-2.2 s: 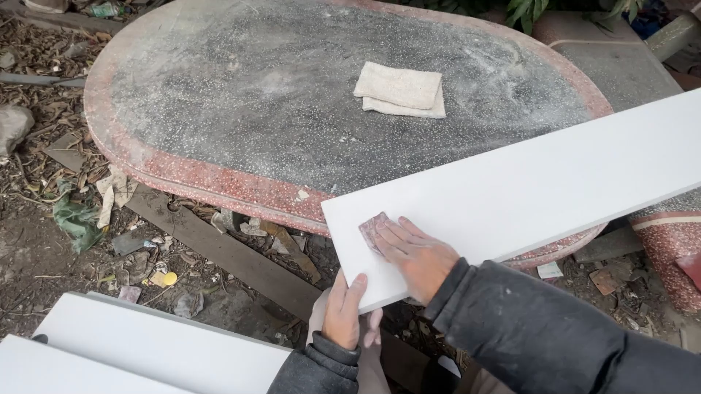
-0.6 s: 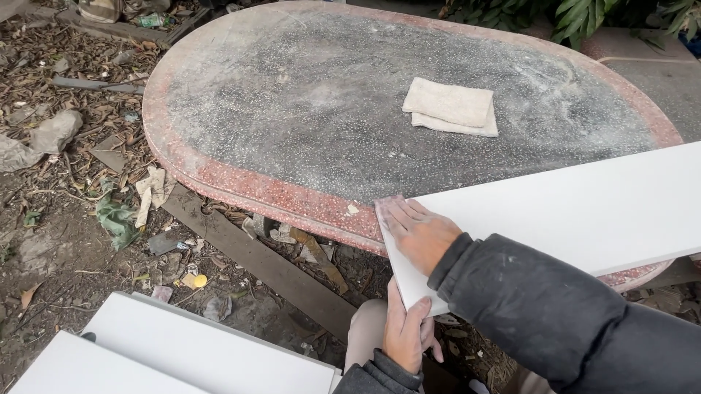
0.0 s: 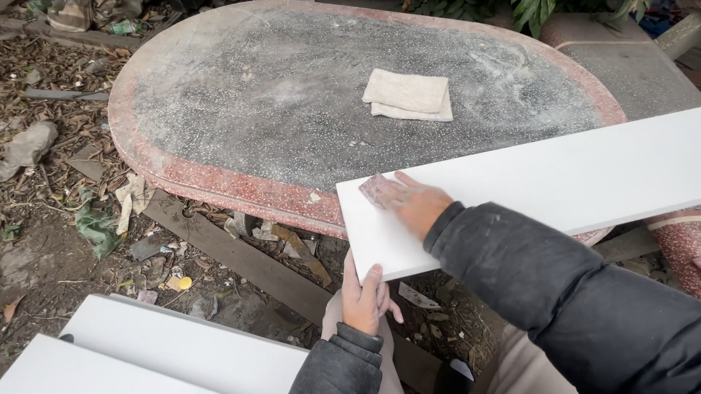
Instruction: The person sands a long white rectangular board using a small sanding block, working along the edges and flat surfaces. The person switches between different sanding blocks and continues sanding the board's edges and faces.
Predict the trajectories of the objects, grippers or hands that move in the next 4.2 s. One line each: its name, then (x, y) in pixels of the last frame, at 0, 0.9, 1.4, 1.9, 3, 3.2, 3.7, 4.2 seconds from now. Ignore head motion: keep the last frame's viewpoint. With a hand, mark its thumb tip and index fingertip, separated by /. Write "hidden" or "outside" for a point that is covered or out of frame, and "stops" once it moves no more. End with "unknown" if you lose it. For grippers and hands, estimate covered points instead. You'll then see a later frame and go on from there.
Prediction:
long white board: (564, 184) (535, 199) (509, 205) (514, 200) (514, 205) (513, 206) (525, 206) (525, 206)
small worn sandpaper piece: (376, 190) (569, 201) (451, 227) (558, 212) (434, 240) (642, 203) (481, 283) (496, 307)
left hand: (376, 266)/(365, 237) (336, 264)/(318, 245) (357, 253)/(362, 247) (361, 252)/(378, 248) (358, 252)/(367, 247) (357, 253)/(376, 252) (423, 295)/(439, 289) (512, 321)/(502, 276)
right hand: (407, 212)/(375, 196) (580, 233)/(578, 203) (444, 261)/(437, 234) (558, 233)/(549, 204) (441, 263)/(424, 244) (646, 213)/(650, 199) (515, 281)/(485, 267) (524, 301)/(493, 286)

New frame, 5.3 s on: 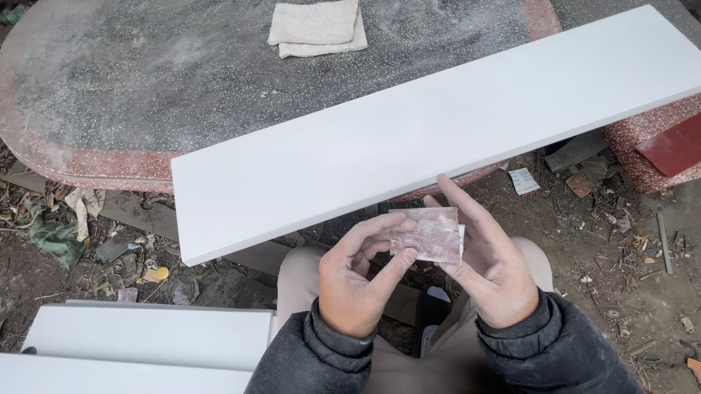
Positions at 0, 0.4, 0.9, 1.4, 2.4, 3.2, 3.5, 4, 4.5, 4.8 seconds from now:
long white board: (438, 127) (438, 127) (438, 127) (426, 132) (434, 129) (452, 111) (439, 116) (446, 114) stops
small worn sandpaper piece: (426, 234) (425, 243) (494, 123) (355, 141) (319, 137) (380, 89) (367, 96) (367, 92) (369, 102) (364, 97)
left hand: (413, 251)/(402, 217) (413, 247)/(414, 236) (361, 215)/(346, 201) (346, 208)/(335, 195) (197, 204)/(207, 209) stops
right hand: (441, 259)/(448, 186) (431, 252)/(424, 225) (502, 132)/(507, 118) (373, 152)/(345, 145) (334, 150)/(325, 135) (402, 103)/(392, 97) (395, 120)/(367, 103) (380, 94)/(380, 99) (401, 109)/(374, 103) (392, 105)/(371, 96)

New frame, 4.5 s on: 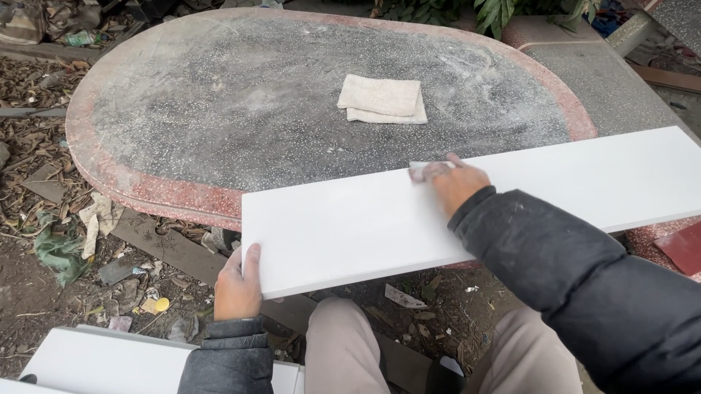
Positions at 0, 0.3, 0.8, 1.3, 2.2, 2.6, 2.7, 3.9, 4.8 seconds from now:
long white board: (498, 195) (503, 193) (498, 206) (501, 205) (501, 203) (495, 205) (501, 205) (486, 211) (480, 213)
small worn sandpaper piece: (422, 171) (419, 166) (344, 234) (332, 251) (407, 223) (461, 173) (443, 190) (487, 178) (536, 174)
left hand: (252, 245)/(257, 249) (254, 243)/(259, 248) (258, 242)/(251, 245) (254, 245)/(261, 255) (250, 246)/(254, 251) (245, 243)/(253, 259) (246, 242)/(255, 265) (384, 199)/(372, 190) (380, 196)/(372, 188)
right hand: (453, 181)/(425, 172) (447, 178)/(424, 166) (370, 258)/(349, 239) (351, 280)/(338, 247) (442, 251)/(409, 229) (478, 195)/(457, 184) (463, 210)/(438, 188) (498, 192)/(493, 186) (544, 187)/(540, 175)

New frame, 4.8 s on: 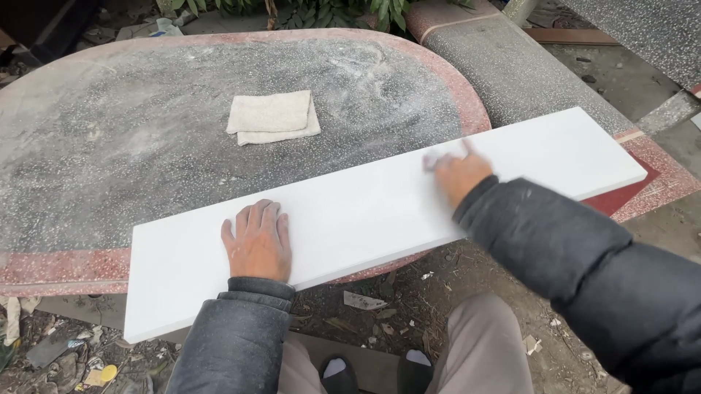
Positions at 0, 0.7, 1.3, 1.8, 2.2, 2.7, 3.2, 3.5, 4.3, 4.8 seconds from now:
long white board: (389, 210) (390, 211) (325, 218) (288, 234) (298, 232) (295, 233) (296, 235) (296, 234) (294, 234) (280, 235)
small worn sandpaper piece: (434, 161) (630, 122) (568, 147) (447, 143) (383, 188) (378, 186) (359, 235) (373, 234) (374, 253) (457, 166)
left hand: (283, 216)/(277, 208) (170, 251)/(141, 247) (36, 333)/(40, 345) (21, 277)/(1, 273) (248, 230)/(230, 214) (252, 231)/(235, 217) (252, 232)/(239, 222) (242, 230)/(238, 221) (238, 230)/(236, 221) (231, 230)/(238, 222)
right hand: (442, 172)/(438, 161) (652, 124)/(646, 121) (582, 131)/(573, 152) (461, 143)/(456, 150) (406, 204)/(382, 193) (398, 201)/(389, 185) (379, 256)/(359, 233) (407, 244)/(393, 224) (388, 267)/(366, 256) (459, 190)/(453, 181)

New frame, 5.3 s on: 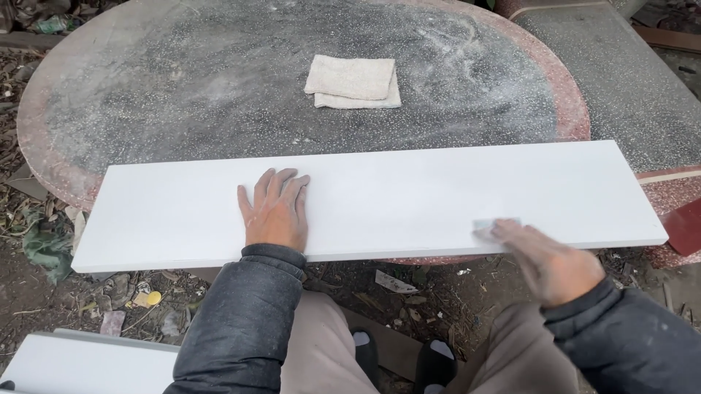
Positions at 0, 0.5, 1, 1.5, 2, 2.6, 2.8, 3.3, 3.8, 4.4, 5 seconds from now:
long white board: (370, 206) (353, 203) (351, 203) (350, 205) (323, 201) (320, 201) (321, 201) (321, 197) (324, 201) (329, 201) (334, 202)
small worn sandpaper piece: (492, 231) (518, 198) (496, 174) (391, 189) (478, 213) (615, 230) (548, 238) (619, 211) (605, 213) (588, 192) (455, 217)
right hand: (508, 247)/(486, 231) (523, 212)/(518, 191) (514, 196)/(497, 178) (411, 215)/(399, 205) (496, 217)/(484, 201) (631, 253)/(624, 230) (561, 265)/(550, 237) (629, 222)/(607, 207) (617, 231)/(592, 208) (601, 218)/(579, 185) (472, 243)/(455, 221)

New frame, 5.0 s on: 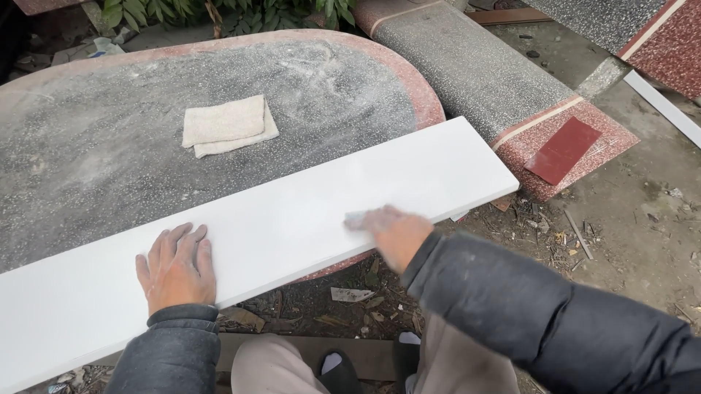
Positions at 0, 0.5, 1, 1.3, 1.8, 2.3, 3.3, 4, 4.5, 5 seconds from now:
long white board: (246, 245) (251, 240) (244, 246) (241, 247) (137, 262) (138, 271) (149, 267) (153, 266) stops
small worn sandpaper piece: (358, 221) (407, 134) (417, 208) (496, 197) (436, 251) (429, 267) (418, 240) (424, 226) (465, 255) (434, 310)
left hand: (204, 242)/(203, 231) (209, 240)/(207, 231) (209, 310)/(191, 299) (130, 319)/(155, 341) (162, 307)/(116, 306) (401, 271)/(407, 281) (387, 257)/(405, 270) (388, 256)/(413, 274) (420, 289)/(426, 280) (422, 312)/(417, 312)
right hand: (378, 240)/(361, 225) (401, 144)/(410, 150) (437, 202)/(419, 205) (508, 189)/(511, 206) (447, 244)/(445, 249) (439, 269)/(428, 265) (429, 251)/(426, 247) (427, 233)/(427, 230) (471, 261)/(471, 251) (457, 301)/(439, 301)

